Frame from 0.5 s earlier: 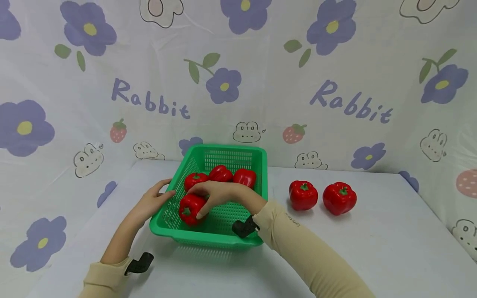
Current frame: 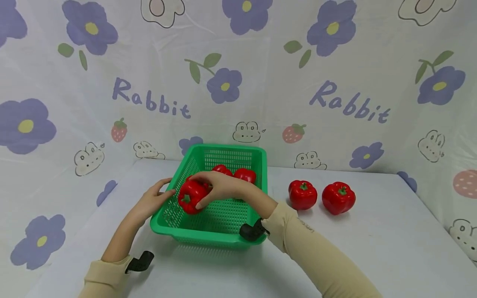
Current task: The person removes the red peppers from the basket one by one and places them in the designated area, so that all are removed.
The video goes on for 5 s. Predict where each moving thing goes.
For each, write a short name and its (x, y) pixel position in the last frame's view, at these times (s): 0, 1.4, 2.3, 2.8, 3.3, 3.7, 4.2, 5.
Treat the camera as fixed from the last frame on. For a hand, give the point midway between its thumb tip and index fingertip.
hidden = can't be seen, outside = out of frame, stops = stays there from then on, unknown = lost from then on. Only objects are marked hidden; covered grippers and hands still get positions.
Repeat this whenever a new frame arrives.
red bell pepper: (194, 197) (256, 174) (324, 175) (363, 180) (369, 193) (374, 202) stops
right hand: (202, 189) (267, 170) (330, 170) (365, 176) unknown

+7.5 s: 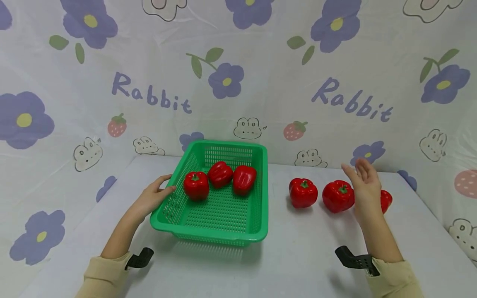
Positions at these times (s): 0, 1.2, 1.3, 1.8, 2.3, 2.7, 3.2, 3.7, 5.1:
right hand: (348, 159) (293, 150) (288, 149) (266, 144) (245, 140) (228, 141) (212, 153) (203, 166) (203, 171)

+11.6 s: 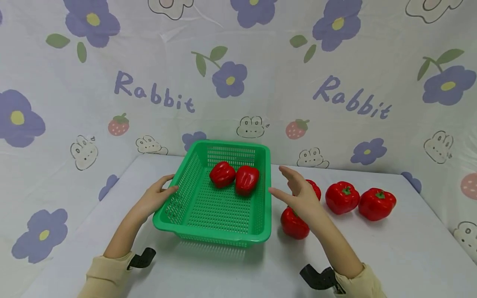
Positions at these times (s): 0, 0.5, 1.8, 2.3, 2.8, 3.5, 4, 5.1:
red bell pepper: (247, 180) (247, 180) (247, 180) (245, 181) (245, 185) (244, 184) (243, 188) (236, 187)
right hand: (277, 175) (257, 157) (247, 157) (247, 161) (241, 165) (240, 172) (241, 177) (237, 174)

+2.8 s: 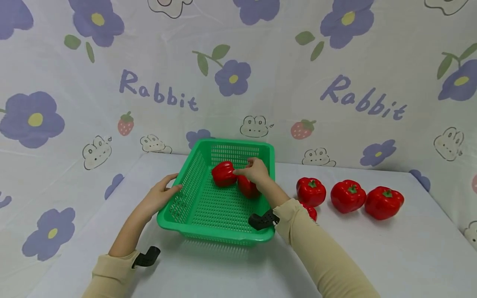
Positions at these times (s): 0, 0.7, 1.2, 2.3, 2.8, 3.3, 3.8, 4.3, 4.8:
red bell pepper: (249, 183) (248, 183) (247, 187) (239, 185) (240, 175) (246, 176) (267, 179) (295, 184) (332, 195)
right hand: (245, 164) (244, 170) (245, 175) (241, 172) (243, 161) (250, 161) (272, 165) (298, 169) (332, 181)

